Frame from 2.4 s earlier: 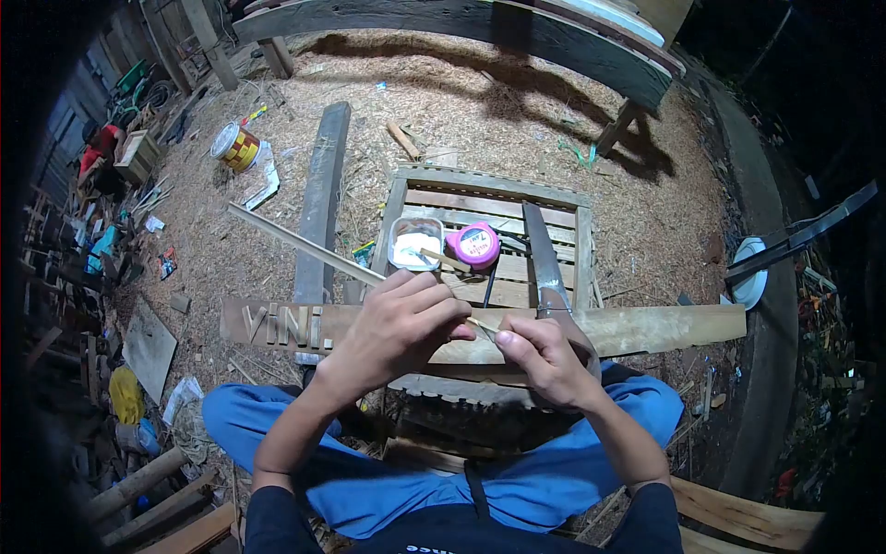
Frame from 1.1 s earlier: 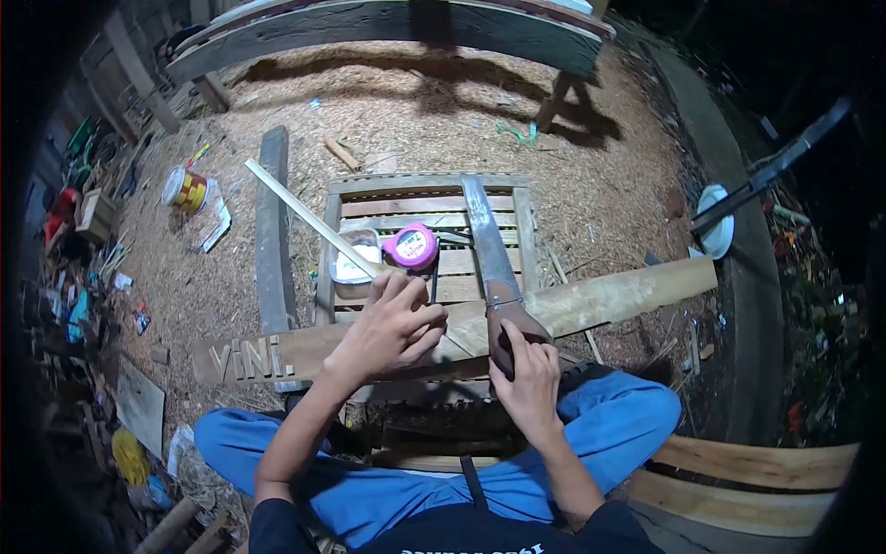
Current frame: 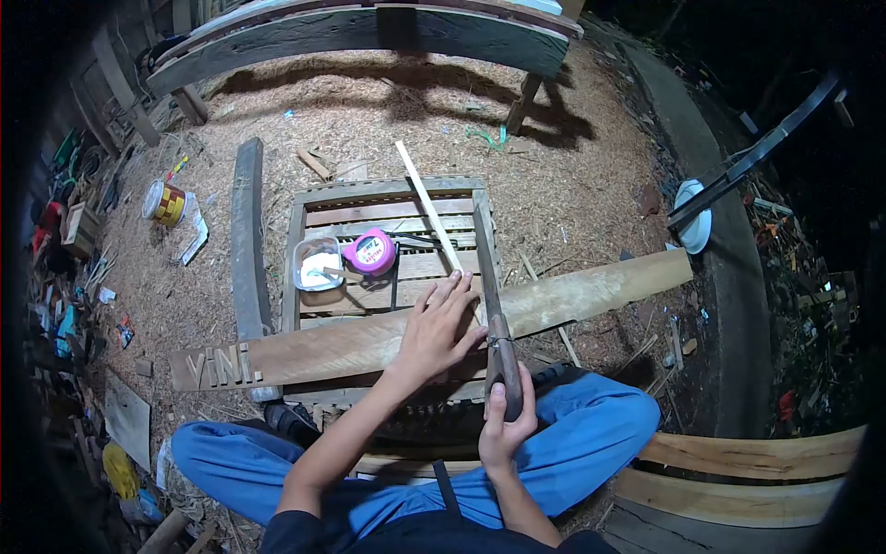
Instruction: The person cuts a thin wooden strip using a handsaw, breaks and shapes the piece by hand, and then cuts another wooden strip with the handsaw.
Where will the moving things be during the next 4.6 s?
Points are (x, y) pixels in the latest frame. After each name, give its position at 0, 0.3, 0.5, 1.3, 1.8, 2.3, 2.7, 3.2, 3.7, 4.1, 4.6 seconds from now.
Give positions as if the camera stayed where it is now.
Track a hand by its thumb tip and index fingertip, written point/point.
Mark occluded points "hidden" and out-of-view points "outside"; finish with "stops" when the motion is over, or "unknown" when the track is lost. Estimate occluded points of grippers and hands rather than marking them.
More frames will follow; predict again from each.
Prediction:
handsaw with brown handle: (493, 305) (494, 306) (493, 305) (492, 302) (492, 307) (495, 315) (500, 326) (495, 325) (499, 341) (496, 328) (497, 338)
left hand: (484, 331)/(473, 293) (484, 329)/(468, 305) (481, 328)/(470, 302) (478, 326)/(477, 312) (459, 362)/(481, 308) (458, 354)/(483, 312) (457, 352)/(484, 309) (465, 341)/(483, 309) stops
right hand: (498, 385)/(518, 364) (494, 394)/(518, 367) (494, 393)/(518, 366) (503, 389)/(518, 365) (500, 389)/(513, 370) (500, 395)/(517, 381) (510, 409)/(527, 394) (500, 403)/(519, 387) (507, 422)/(524, 406) (500, 405)/(519, 389) (498, 417)/(517, 402)

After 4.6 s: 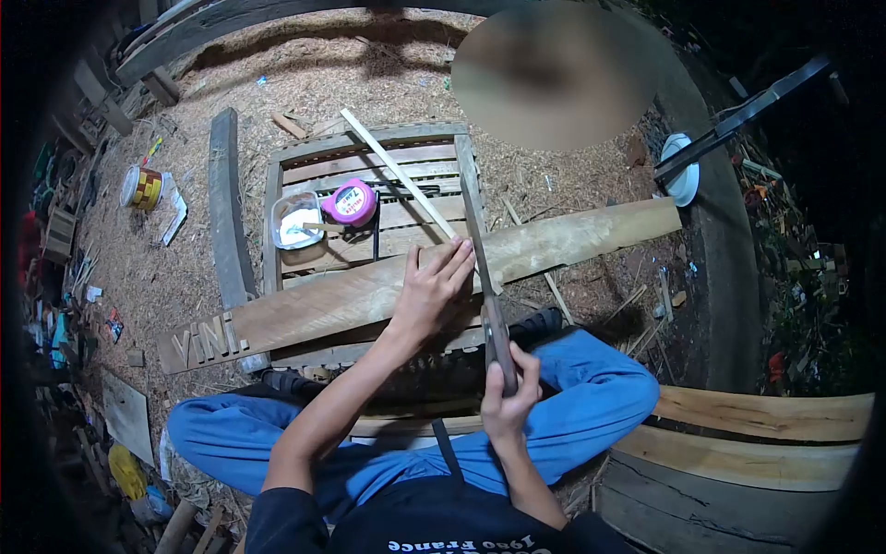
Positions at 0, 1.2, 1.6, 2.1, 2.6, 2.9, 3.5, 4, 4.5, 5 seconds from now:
handsaw with brown handle: (485, 280) (486, 288) (489, 288) (489, 293) (490, 303) (489, 297) (485, 281) (486, 293) stops
right hand: (491, 364)/(509, 347) (496, 376)/(512, 359) (493, 373)/(510, 355) (495, 380)/(512, 361) (494, 390)/(512, 372) (496, 388)/(512, 369) (491, 363)/(507, 346) (491, 380)/(508, 361) stops

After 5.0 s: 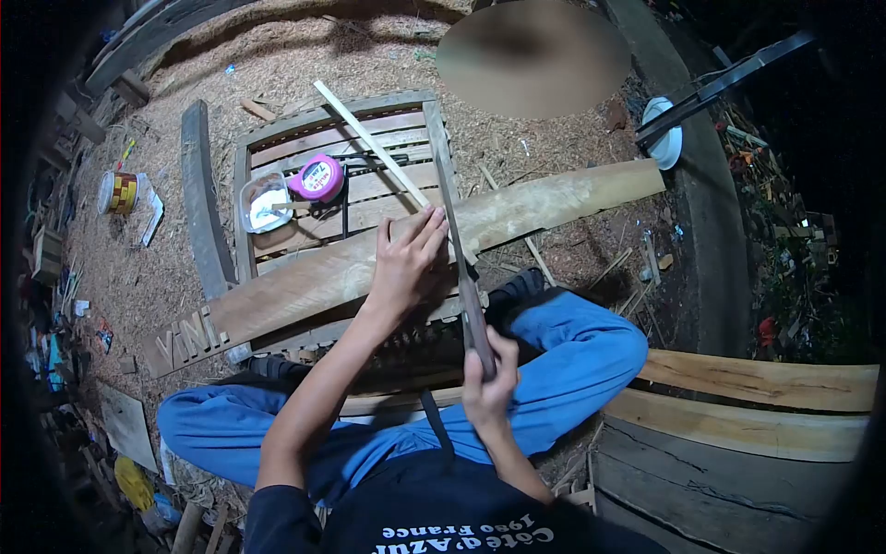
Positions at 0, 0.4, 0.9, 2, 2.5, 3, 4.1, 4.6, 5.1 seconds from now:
thin pale wooden strip: (392, 166) (391, 165) (390, 164) (379, 161) (375, 160) (373, 157) (276, 173) (180, 262) (192, 270)
handsaw with brown handle: (461, 263) (459, 258) (464, 271) (460, 242) (465, 243) (467, 246) (482, 149) (409, 163) (377, 167)
left hand: (432, 267)/(442, 226) (431, 265)/(443, 222) (436, 265)/(444, 223) (429, 277)/(441, 223) (438, 281)/(443, 223) (439, 282)/(444, 223) (366, 197)/(379, 177) (276, 258)/(279, 236) (297, 263)/(295, 254)
right hand: (470, 352)/(486, 332) (466, 347)/(483, 328) (476, 359)/(494, 337) (472, 322)/(490, 301) (484, 322)/(497, 301) (479, 328)/(491, 311) (533, 263)/(537, 243) (419, 217)/(430, 188) (394, 200)/(392, 187)

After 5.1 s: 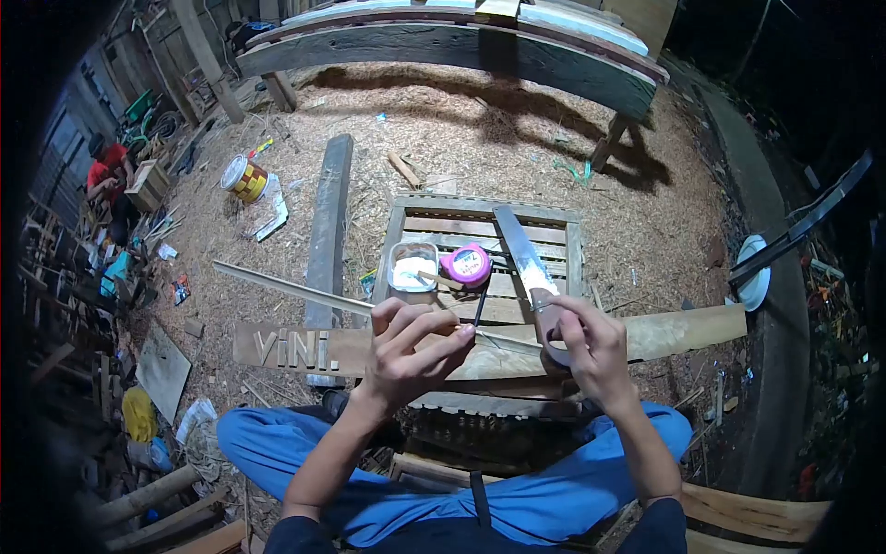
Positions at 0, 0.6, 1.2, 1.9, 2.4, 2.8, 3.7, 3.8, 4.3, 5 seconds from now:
thin pale wooden strip: (363, 307) (448, 309) (429, 308) (449, 335) (422, 358) (423, 371) (420, 362) (423, 350) (425, 348) (436, 381)
left hand: (461, 340)/(471, 334) (536, 360)/(541, 329) (541, 361)/(527, 344) (516, 341)/(523, 329) (523, 358)/(530, 338) (529, 358)/(528, 346) (521, 362)/(533, 345) (528, 364)/(535, 344) (513, 375)/(537, 346) (520, 383)/(547, 364)
right hand: (557, 318)/(555, 305) (585, 355)/(574, 369) (577, 352)/(554, 372) (559, 342)/(565, 320) (563, 347)/(564, 332) (570, 345)/(567, 338) (565, 354)/(564, 343) (575, 357)/(568, 349) (578, 365)/(569, 358) (602, 377)/(582, 371)

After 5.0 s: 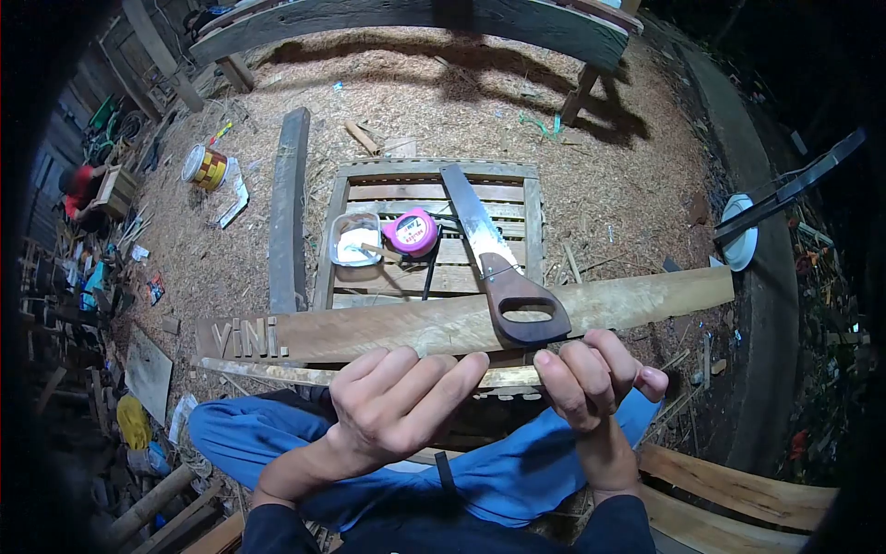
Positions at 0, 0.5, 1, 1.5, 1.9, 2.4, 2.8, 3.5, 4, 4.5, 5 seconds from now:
thin pale wooden strip: (343, 378) (330, 371) (333, 363) (331, 362) (349, 353) (357, 371) (365, 338) (381, 345) (417, 339) (477, 352) (558, 296)
handsaw with brown handle: (493, 252) (493, 252) (493, 252) (493, 252) (493, 252) (493, 252) (493, 252) (495, 256) (596, 270) (571, 302) (556, 321)
left hand: (444, 376)/(471, 357) (458, 376)/(465, 357) (490, 393)/(476, 359) (487, 393)/(480, 360) (467, 375)/(474, 356) (486, 374)/(481, 362) (459, 329)/(459, 317) (457, 317)/(453, 304) (504, 314)/(515, 292) (546, 313)/(545, 301) (544, 318)/(541, 306)
right hand: (548, 368)/(522, 360) (540, 382)/(511, 363) (545, 388)/(523, 360) (547, 392)/(518, 372) (530, 353)/(511, 351) (543, 358)/(530, 348) (520, 314)/(539, 278) (497, 331)/(498, 302) (589, 366)/(604, 330) (568, 388)/(580, 358) (546, 402)/(561, 375)

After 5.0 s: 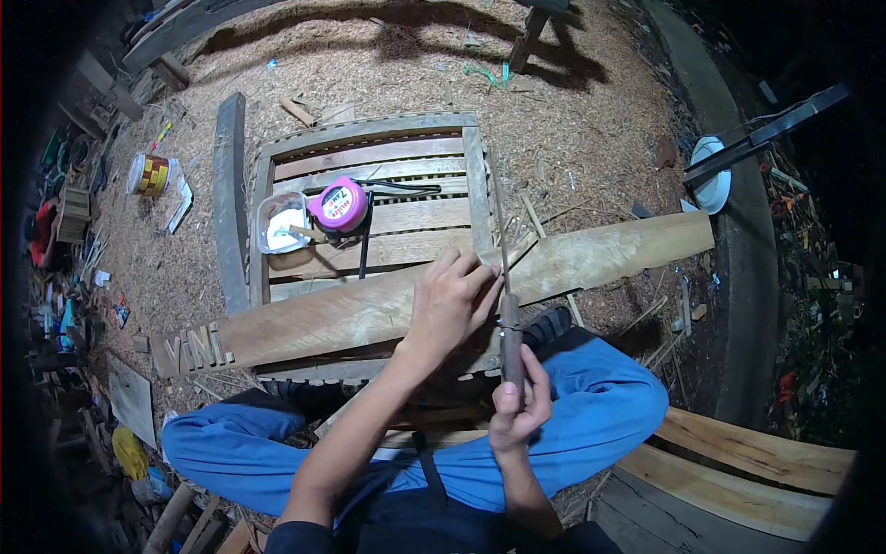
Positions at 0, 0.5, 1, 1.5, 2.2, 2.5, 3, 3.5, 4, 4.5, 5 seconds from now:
left hand: (495, 284)/(490, 271) (484, 298)/(489, 276) (485, 289)/(491, 268) (483, 295)/(491, 269) (485, 293)/(490, 267) stops
right hand: (507, 382)/(523, 349) (478, 382)/(501, 349) (476, 376)/(499, 345) (477, 378)/(500, 347) (477, 382)/(497, 350) (482, 386)/(504, 355) (484, 388)/(505, 356) (484, 384)/(506, 354) (483, 380)/(504, 352) stops

